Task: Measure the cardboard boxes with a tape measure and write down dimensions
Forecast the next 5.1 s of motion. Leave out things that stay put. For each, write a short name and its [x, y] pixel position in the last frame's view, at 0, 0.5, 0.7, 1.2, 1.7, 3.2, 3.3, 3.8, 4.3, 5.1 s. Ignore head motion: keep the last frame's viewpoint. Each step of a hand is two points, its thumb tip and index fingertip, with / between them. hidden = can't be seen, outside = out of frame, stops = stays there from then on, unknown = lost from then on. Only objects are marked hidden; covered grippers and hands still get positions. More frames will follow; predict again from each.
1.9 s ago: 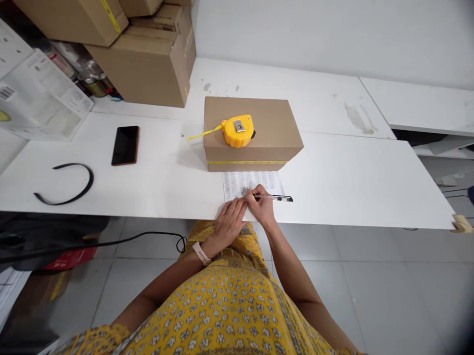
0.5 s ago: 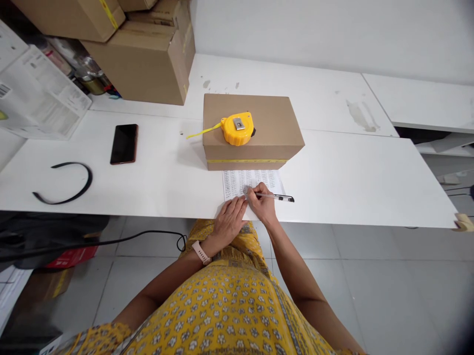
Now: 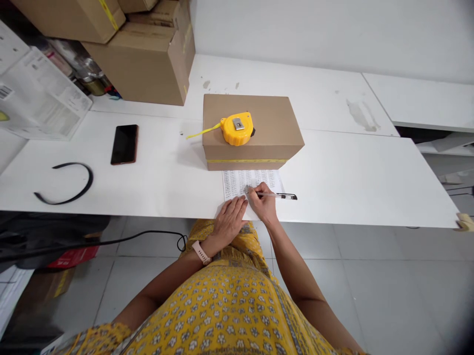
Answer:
black and clear pen: [273, 194] [272, 195] [271, 195] [271, 194] [274, 194] [273, 191] [272, 191] [273, 191] [310, 198] [300, 194]
left hand: [246, 220]/[246, 201] [246, 219]/[246, 201] [246, 220]/[246, 201] [247, 220]/[246, 202] [247, 219]/[246, 201] [246, 220]/[247, 202] [246, 220]/[247, 202] [246, 220]/[247, 202] [243, 220]/[245, 205] [243, 153]/[228, 116]
right hand: [249, 188]/[256, 195] [249, 188]/[255, 196] [248, 188]/[255, 196] [248, 189]/[256, 197] [249, 187]/[254, 191] [248, 189]/[254, 194] [248, 189]/[254, 194] [248, 189]/[255, 194] [302, 182]/[300, 180] [317, 186]/[314, 178]

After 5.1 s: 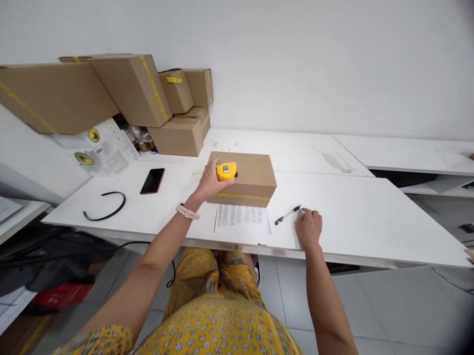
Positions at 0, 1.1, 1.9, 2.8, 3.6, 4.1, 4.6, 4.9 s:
yellow tape measure: [227, 172] [216, 153] [198, 162] [195, 160] [220, 207] [248, 202] [229, 204] [195, 196]
left hand: [232, 182]/[223, 160] [218, 142]/[221, 150] [198, 153]/[200, 160] [197, 150]/[198, 157] [217, 201]/[227, 201] [250, 186]/[252, 194] [232, 195]/[233, 195] [196, 190]/[195, 189]
right hand: [304, 216]/[302, 210] [278, 151]/[286, 163] [267, 165]/[272, 171] [266, 166]/[272, 171] [261, 149]/[264, 155] [245, 150]/[249, 154] [268, 136]/[265, 144] [271, 181]/[271, 174]

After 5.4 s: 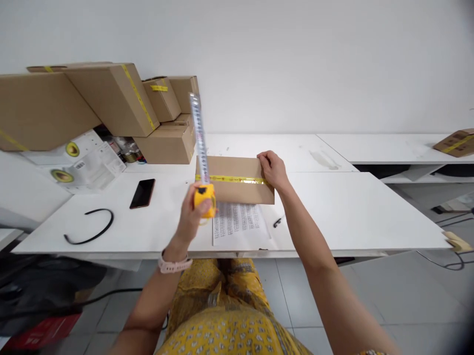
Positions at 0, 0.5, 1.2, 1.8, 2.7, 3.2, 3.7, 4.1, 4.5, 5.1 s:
yellow tape measure: [205, 200] [237, 233] [242, 234] [185, 218] [227, 266] [235, 254] [222, 202] [214, 171] stops
black and clear pen: [279, 221] [279, 221] [279, 221] [279, 221] [279, 221] [279, 221] [286, 217] [296, 218] [294, 238] [255, 221]
left hand: [213, 199]/[208, 187] [245, 231]/[241, 221] [250, 235]/[245, 224] [188, 218]/[182, 207] [230, 284]/[234, 253] [239, 271]/[233, 230] unknown
right hand: [262, 155]/[259, 159] [261, 161]/[249, 145] [257, 160]/[245, 153] [264, 163]/[270, 154] [300, 191]/[290, 184] [255, 237]/[250, 232] [286, 213]/[287, 209] [298, 221]/[294, 214] [294, 224]/[287, 228] [239, 219]/[244, 221]

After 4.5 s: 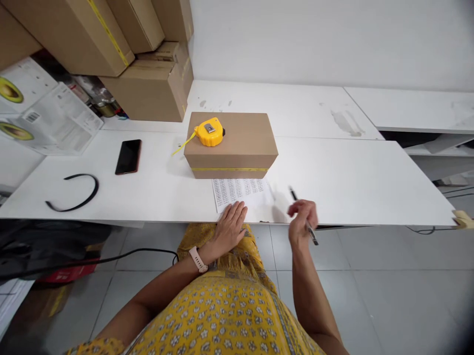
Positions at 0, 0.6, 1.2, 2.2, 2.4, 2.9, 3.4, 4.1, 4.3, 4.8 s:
black and clear pen: [304, 216] [258, 196] [262, 190] stops
right hand: [304, 200]/[293, 202] [240, 192]/[245, 193] [242, 193]/[248, 198] [241, 196]/[246, 200] [242, 195]/[247, 199] stops

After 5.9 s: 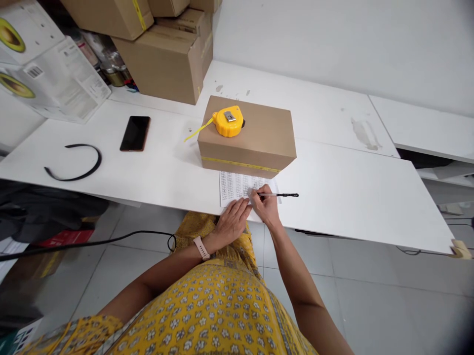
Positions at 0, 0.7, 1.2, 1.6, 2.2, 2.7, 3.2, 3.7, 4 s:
yellow tape measure: [230, 121] [230, 121] [230, 121] [230, 121] [267, 122] [194, 98] [186, 102] [183, 107] [183, 105]
black and clear pen: [276, 194] [276, 194] [302, 209] [298, 207] stops
left hand: [244, 218]/[250, 205] [244, 218]/[251, 206] [244, 221]/[251, 210] [232, 150]/[225, 129] [269, 108]/[264, 116] unknown
right hand: [252, 190]/[258, 196] [253, 191]/[259, 197] [291, 188]/[289, 187] [311, 192]/[303, 180] [302, 121]/[285, 127] [301, 122]/[308, 138] [286, 130]/[291, 135] [286, 128]/[290, 137] [288, 127]/[293, 140]

